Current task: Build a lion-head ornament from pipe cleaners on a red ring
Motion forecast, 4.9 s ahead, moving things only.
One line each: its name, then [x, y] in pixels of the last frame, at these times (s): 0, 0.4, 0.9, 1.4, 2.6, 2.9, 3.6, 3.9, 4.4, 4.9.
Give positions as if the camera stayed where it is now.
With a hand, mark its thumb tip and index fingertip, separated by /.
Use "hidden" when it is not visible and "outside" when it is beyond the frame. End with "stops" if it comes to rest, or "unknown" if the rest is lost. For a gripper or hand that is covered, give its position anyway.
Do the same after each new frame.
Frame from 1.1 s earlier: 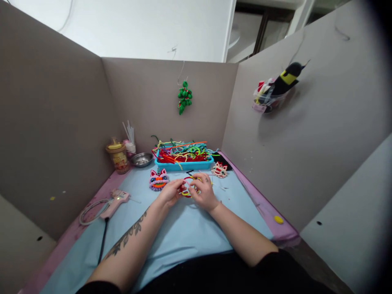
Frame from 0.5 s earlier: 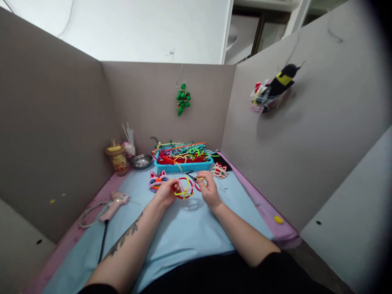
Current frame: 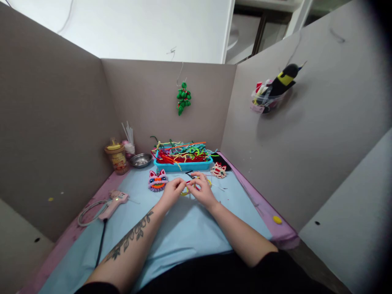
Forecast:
red pipe-cleaner ring with yellow and pink spokes: [186, 189] [188, 189] [188, 189] [185, 190] [187, 194] [187, 193] [188, 193] [187, 196] [188, 195] [190, 197]

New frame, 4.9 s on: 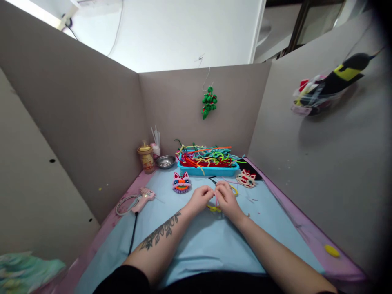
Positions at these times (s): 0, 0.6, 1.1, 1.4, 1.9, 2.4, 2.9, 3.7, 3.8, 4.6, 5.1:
red pipe-cleaner ring with yellow and pink spokes: [214, 203] [211, 199] [212, 197] [213, 198] [213, 198] [213, 198] [213, 199] [211, 196] [210, 193] [212, 192] [210, 189]
left hand: [215, 192]/[213, 197] [214, 193]/[209, 191] [215, 191]/[213, 193] [216, 194]/[216, 197] [215, 194]/[213, 197] [215, 195]/[212, 197] [215, 199]/[213, 200] [216, 197]/[215, 199] [216, 196]/[214, 198] [203, 181]/[208, 183] [208, 184]/[208, 187]
right hand: [217, 191]/[215, 194] [216, 192]/[213, 192] [217, 190]/[216, 194] [218, 190]/[216, 193] [217, 191]/[214, 192] [216, 191]/[215, 194] [215, 194]/[213, 196] [215, 190]/[215, 195] [215, 190]/[214, 192] [220, 186]/[219, 183] [218, 185]/[217, 185]

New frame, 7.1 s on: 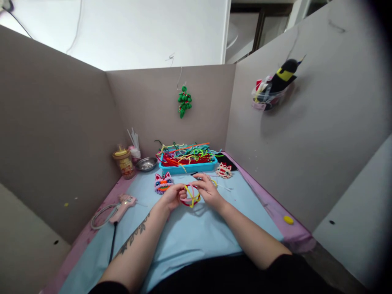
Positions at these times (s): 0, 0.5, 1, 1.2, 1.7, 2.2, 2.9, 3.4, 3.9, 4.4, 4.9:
right hand: [199, 187]/[190, 184] [197, 188]/[191, 188] [195, 188]/[195, 187] [197, 188]/[196, 187] [198, 185]/[198, 184] [198, 185]/[196, 183] [197, 185]/[194, 184] [193, 192]/[190, 190] [194, 190]/[190, 187] [199, 184]/[193, 183] [194, 188]/[194, 189]

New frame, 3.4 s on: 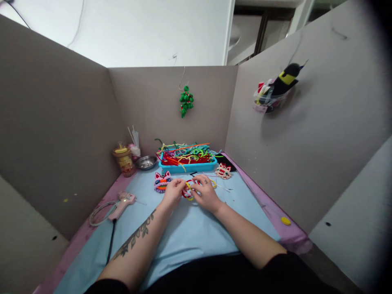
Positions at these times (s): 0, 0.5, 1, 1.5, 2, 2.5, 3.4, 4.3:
right hand: [193, 191]/[189, 189] [194, 189]/[189, 186] [198, 183]/[193, 182] [194, 187]/[193, 188] [196, 186]/[195, 189] [197, 185]/[196, 188] [196, 186]/[194, 187] [196, 188]/[192, 186]

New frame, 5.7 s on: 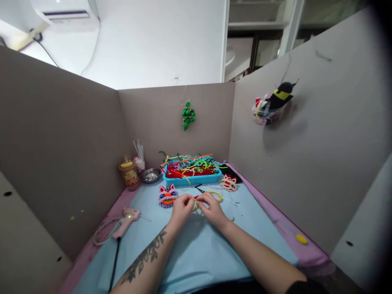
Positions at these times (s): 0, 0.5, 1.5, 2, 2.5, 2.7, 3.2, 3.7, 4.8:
red pipe-cleaner ring with yellow and pink spokes: [194, 204] [190, 199] [193, 202] [197, 197] [198, 199] [198, 199] [198, 208] [198, 209] [196, 212]
left hand: [193, 199]/[193, 201] [185, 193]/[182, 195] [187, 195]/[184, 196] [193, 196]/[194, 199] [197, 199]/[198, 201] [196, 198]/[197, 201] [197, 203]/[198, 207] [197, 202]/[198, 206] [201, 202]/[197, 208]
right hand: [198, 201]/[196, 201] [199, 198]/[197, 191] [202, 195]/[202, 197] [201, 200]/[199, 198] [201, 199]/[200, 202] [201, 199]/[199, 198] [202, 202]/[196, 201] stops

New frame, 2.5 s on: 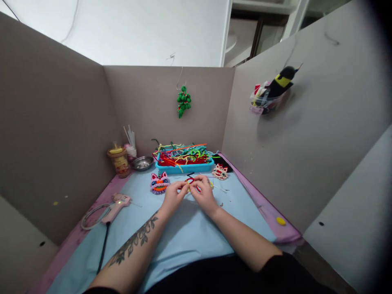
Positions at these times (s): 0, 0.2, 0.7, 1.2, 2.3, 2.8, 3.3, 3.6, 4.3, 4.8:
red pipe-cleaner ring with yellow and pink spokes: [189, 186] [189, 187] [189, 195] [189, 196] [187, 199] [188, 194] [186, 187] [186, 186] [190, 189] [191, 193]
left hand: [188, 186]/[190, 188] [187, 185]/[188, 189] [188, 190]/[189, 194] [188, 190]/[189, 193] [192, 190]/[188, 195] [193, 193]/[189, 195] [191, 192]/[189, 194] [189, 192]/[188, 194] [193, 193]/[193, 189] [188, 188]/[189, 190]

